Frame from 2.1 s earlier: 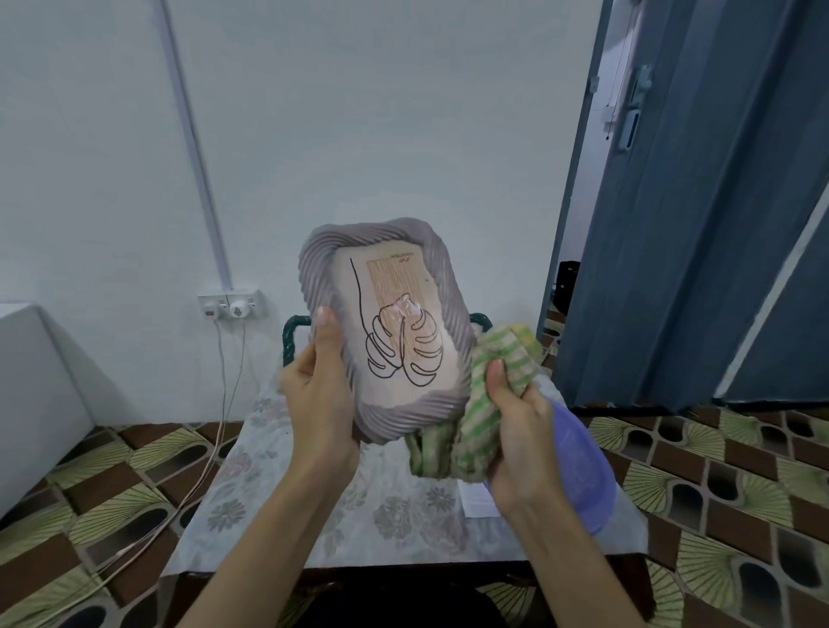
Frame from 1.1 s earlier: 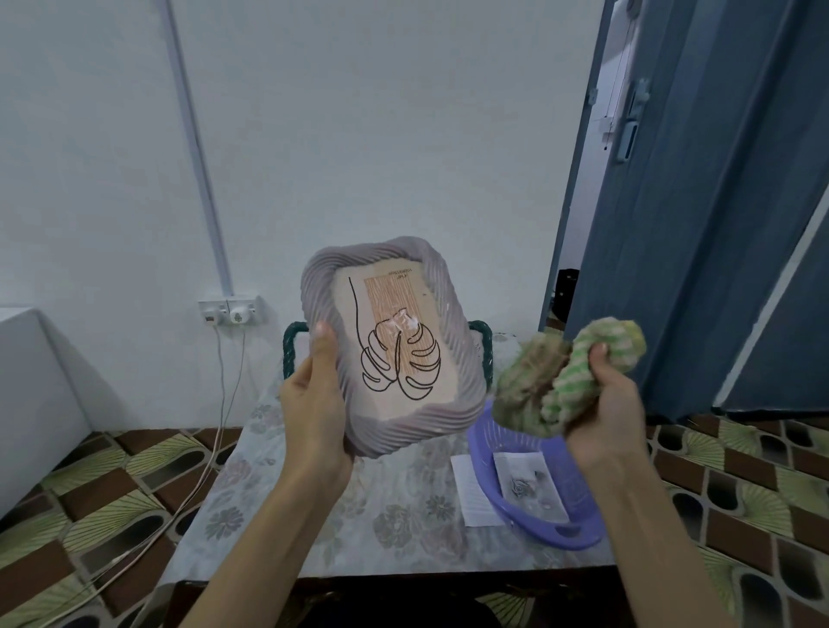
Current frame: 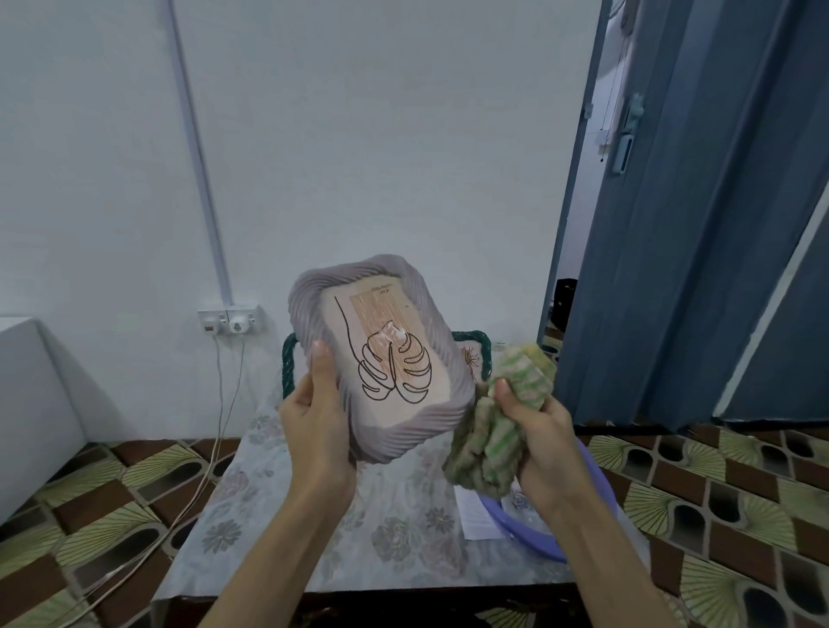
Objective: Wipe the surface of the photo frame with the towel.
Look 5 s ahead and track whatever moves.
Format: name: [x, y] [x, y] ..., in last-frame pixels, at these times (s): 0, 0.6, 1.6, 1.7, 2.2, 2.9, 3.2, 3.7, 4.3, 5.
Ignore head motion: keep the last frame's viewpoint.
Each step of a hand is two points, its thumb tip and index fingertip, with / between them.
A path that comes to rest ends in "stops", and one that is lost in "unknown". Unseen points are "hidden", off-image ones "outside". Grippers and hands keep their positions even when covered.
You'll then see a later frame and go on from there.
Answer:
gray photo frame with leaf picture: [382, 356] [412, 394] [407, 380] [408, 380] [402, 388] [405, 398] [407, 401] [405, 425] [414, 419] [399, 418]
green striped towel: [500, 421] [543, 400] [516, 411] [503, 399] [411, 401] [400, 407] [422, 402] [455, 428] [386, 440] [385, 423]
left hand: [324, 340]/[360, 344] [350, 356]/[390, 364] [344, 336]/[379, 347] [351, 329]/[375, 362] [360, 344]/[375, 393] [354, 355]/[397, 388] [366, 357]/[409, 387] [346, 372]/[388, 384] [354, 371]/[385, 406] [349, 360]/[370, 394]
right hand: [489, 384]/[483, 375] [535, 366]/[524, 363] [517, 361]/[532, 363] [506, 353]/[510, 349] [407, 377]/[401, 367] [415, 418]/[398, 380] [430, 413]/[411, 383] [436, 425]/[434, 409] [377, 423]/[382, 415] [365, 404]/[377, 397]

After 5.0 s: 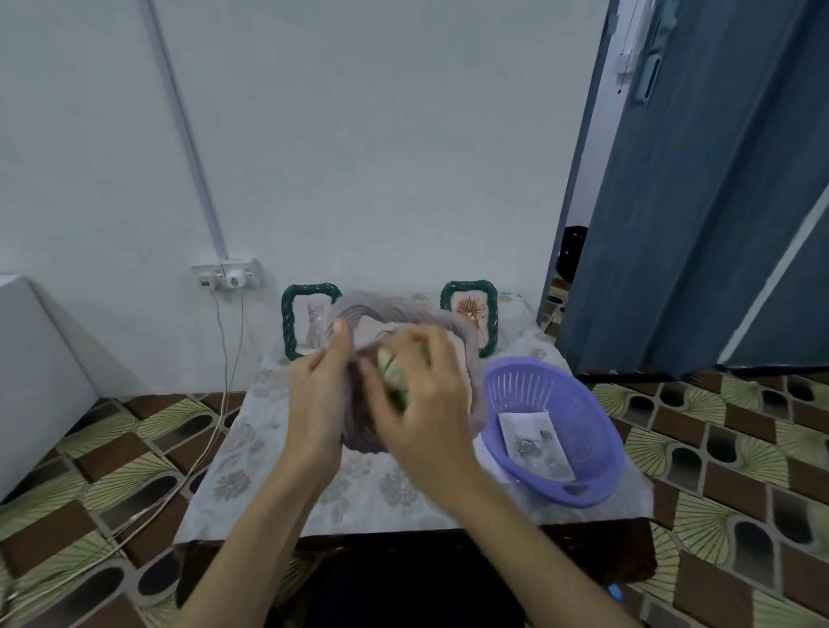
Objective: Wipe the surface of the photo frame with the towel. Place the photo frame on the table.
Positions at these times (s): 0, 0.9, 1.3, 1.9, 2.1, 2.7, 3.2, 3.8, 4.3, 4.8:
gray photo frame with leaf picture: [404, 370] [348, 359] [329, 344] [384, 339] [392, 332] [393, 309] stops
green striped towel: [389, 375] [351, 395] [414, 446] [414, 446] [414, 446] hidden hidden [430, 476] [426, 442] [442, 428]
left hand: [346, 308]/[371, 345] [322, 333]/[314, 363] [329, 324]/[311, 340] [346, 318]/[366, 328] [361, 320]/[381, 331] [371, 315]/[378, 319] [375, 330]/[364, 326] [401, 449]/[394, 447] [403, 420]/[397, 412] [436, 382]/[410, 384]
right hand: [366, 356]/[379, 348] [335, 378]/[339, 377] [388, 375]/[396, 375] [402, 340]/[398, 340] [409, 339]/[406, 327] [403, 314]/[409, 306] [406, 335]/[413, 334] [407, 433]/[413, 424] [412, 391]/[427, 397] [407, 352]/[433, 364]

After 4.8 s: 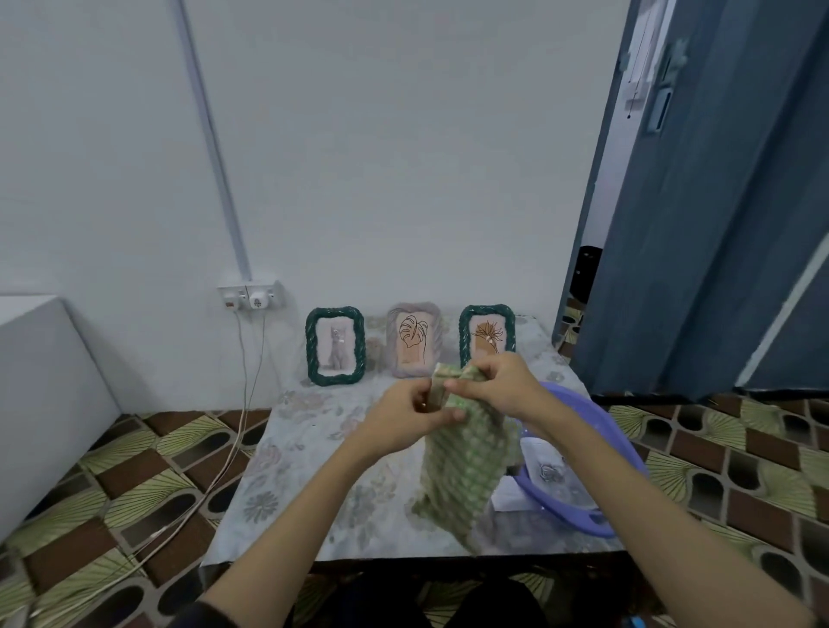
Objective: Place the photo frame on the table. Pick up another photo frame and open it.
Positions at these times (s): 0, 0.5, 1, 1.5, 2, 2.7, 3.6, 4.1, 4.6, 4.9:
green striped towel: [466, 453] [424, 438] [414, 353] [412, 470] [414, 478] stops
green photo frame: [487, 339] [487, 339] [487, 339] [487, 339] [487, 339] [486, 340] [450, 331] [405, 408] [441, 419] [431, 433]
flower print paper with white back: [487, 337] [487, 337] [487, 337] [487, 337] [487, 337] [486, 341] [450, 329] [398, 404] hidden hidden
left hand: [470, 412]/[443, 414] [388, 386]/[393, 377] [368, 339]/[367, 332] [344, 502]/[358, 497] [397, 415]/[405, 420] [474, 356]/[463, 341] [420, 339]/[423, 324] [381, 432]/[392, 422] [473, 422]/[468, 383] [413, 453]/[422, 420]
right hand: [440, 383]/[464, 393] [463, 432]/[469, 425] [465, 337]/[462, 334] [482, 524]/[475, 516] [473, 406]/[465, 394] [502, 358]/[517, 342] [494, 339]/[483, 326] [423, 413]/[405, 417] [454, 427]/[439, 427] [453, 419]/[453, 421]

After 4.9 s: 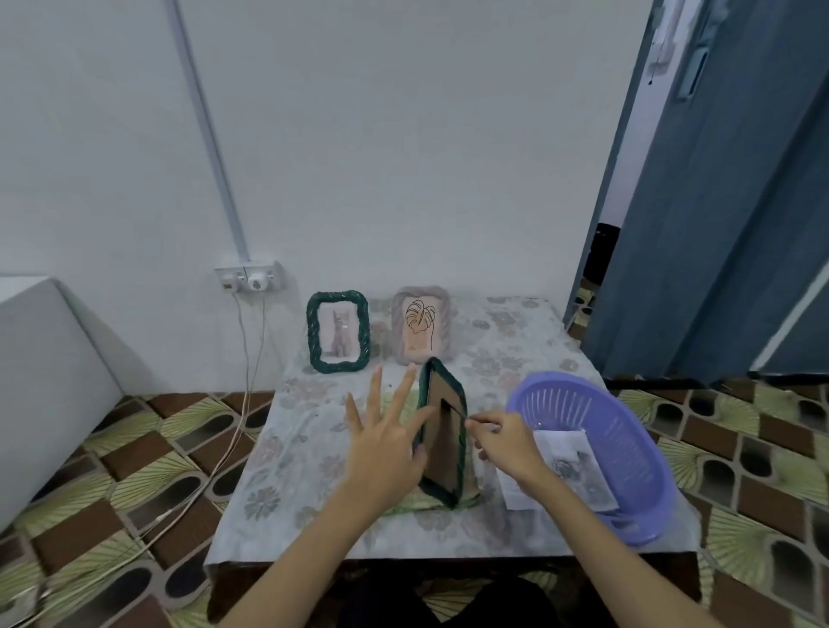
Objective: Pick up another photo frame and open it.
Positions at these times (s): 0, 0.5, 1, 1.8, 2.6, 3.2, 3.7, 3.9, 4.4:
green photo frame: [442, 433] [422, 436] [418, 462] stops
brown cardboard frame backing: [444, 433] [423, 434] [418, 452] stops
left hand: [422, 455]/[432, 419] [389, 465]/[386, 442] [383, 478]/[378, 472] [364, 528]/[402, 477] [393, 489]/[395, 479] [393, 501]/[393, 497] [415, 477]/[407, 429] [415, 477]/[405, 429] [414, 473]/[389, 429]
right hand: [466, 419]/[465, 420] [429, 414]/[432, 423] [404, 452]/[414, 444] [451, 499]/[442, 484] [435, 502]/[423, 469] [436, 503]/[424, 474] [438, 434]/[438, 422] [433, 428]/[440, 416] [415, 424]/[414, 410]

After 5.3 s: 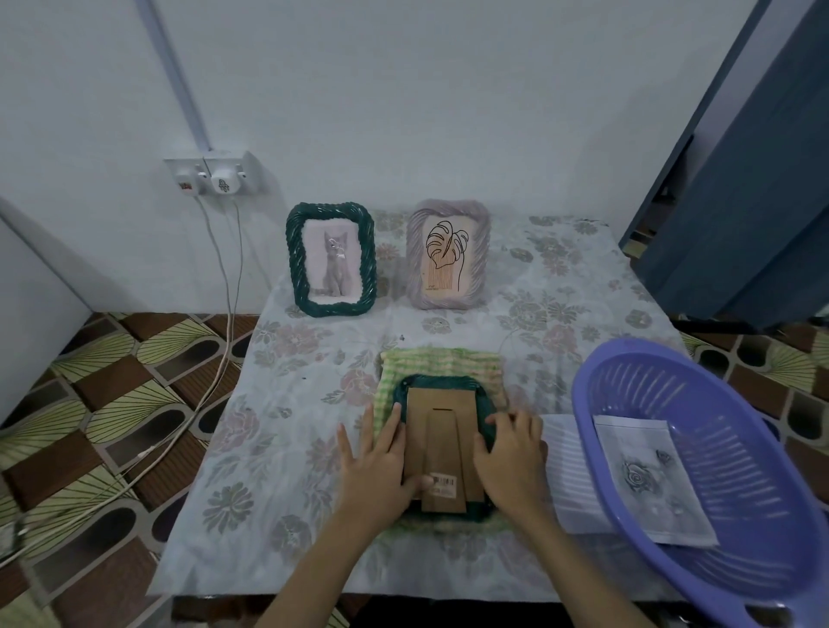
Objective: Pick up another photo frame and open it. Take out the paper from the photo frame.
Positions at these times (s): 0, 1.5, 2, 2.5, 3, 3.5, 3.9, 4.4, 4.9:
brown cardboard frame backing: [443, 448] [476, 495] [489, 514] [486, 496] [516, 477] [502, 474] [461, 469] [468, 479] [435, 500]
flower print paper with white back: hidden [571, 464] [563, 456] [532, 480] [555, 470] [553, 464] [549, 483] [562, 483] [562, 483]
purple plastic basket: [702, 482] [702, 482] [702, 482] [684, 471] [722, 461] [678, 462] stops
left hand: [433, 470]/[401, 412] [392, 458]/[468, 464] [487, 450]/[517, 475] [508, 473]/[502, 472] [538, 450]/[530, 453] [514, 448]/[501, 451] [467, 453]/[461, 447] [469, 467]/[465, 456] [430, 492]/[429, 481]
right hand: [480, 431]/[488, 421] [599, 425]/[616, 472] [642, 419]/[672, 478] [603, 538]/[612, 508] [672, 501]/[680, 514] [580, 486]/[607, 511] [554, 536]/[574, 525] [649, 502]/[663, 467] [581, 484]/[596, 493]

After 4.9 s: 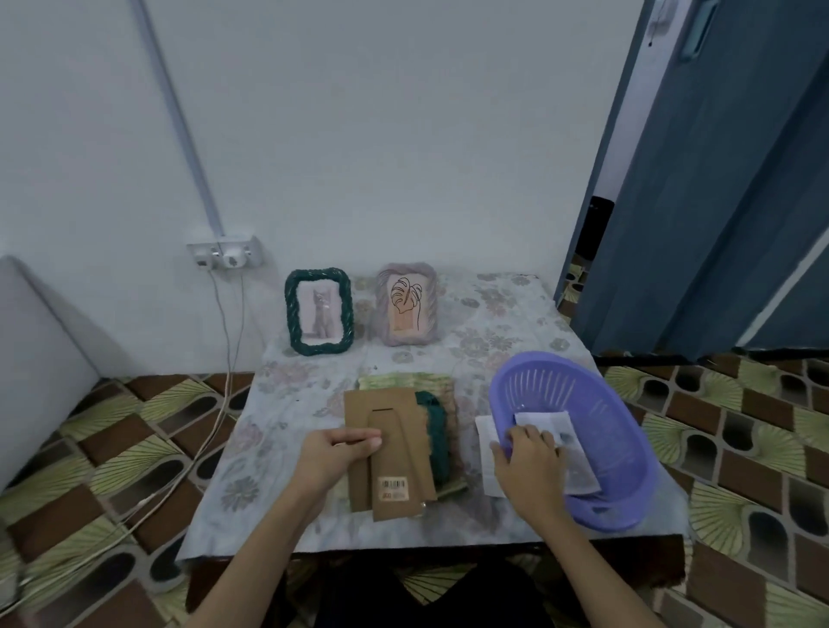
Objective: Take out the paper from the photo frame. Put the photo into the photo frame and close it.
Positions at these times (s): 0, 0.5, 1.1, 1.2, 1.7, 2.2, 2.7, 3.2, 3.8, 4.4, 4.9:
brown cardboard frame backing: [387, 449] [319, 446] [295, 464] stops
clear plastic sheet: hidden [278, 455] [168, 468] [184, 462] [383, 433] [399, 432] stops
black-and-white rose photo: [561, 452] [561, 452] [561, 452] [561, 452] [561, 452] [561, 452] [561, 452] [561, 452] [545, 455] [544, 450] [491, 401]
left hand: [382, 440]/[381, 431] [258, 449]/[261, 426] [151, 488]/[155, 468] [176, 478]/[180, 458] [342, 438]/[349, 426] [369, 461]/[371, 444] [373, 465]/[377, 455] [374, 461]/[378, 450] [516, 442]/[488, 418] [517, 446]/[489, 425] [496, 363]/[500, 382]
right hand: [491, 441]/[504, 449] [340, 438]/[341, 454] [309, 468]/[311, 466] [301, 447]/[312, 447] [411, 436]/[410, 437] [424, 447]/[423, 446] [418, 448]/[431, 435] [418, 436]/[427, 420] [567, 455]/[579, 458] [591, 441]/[593, 442] [505, 375]/[520, 406]

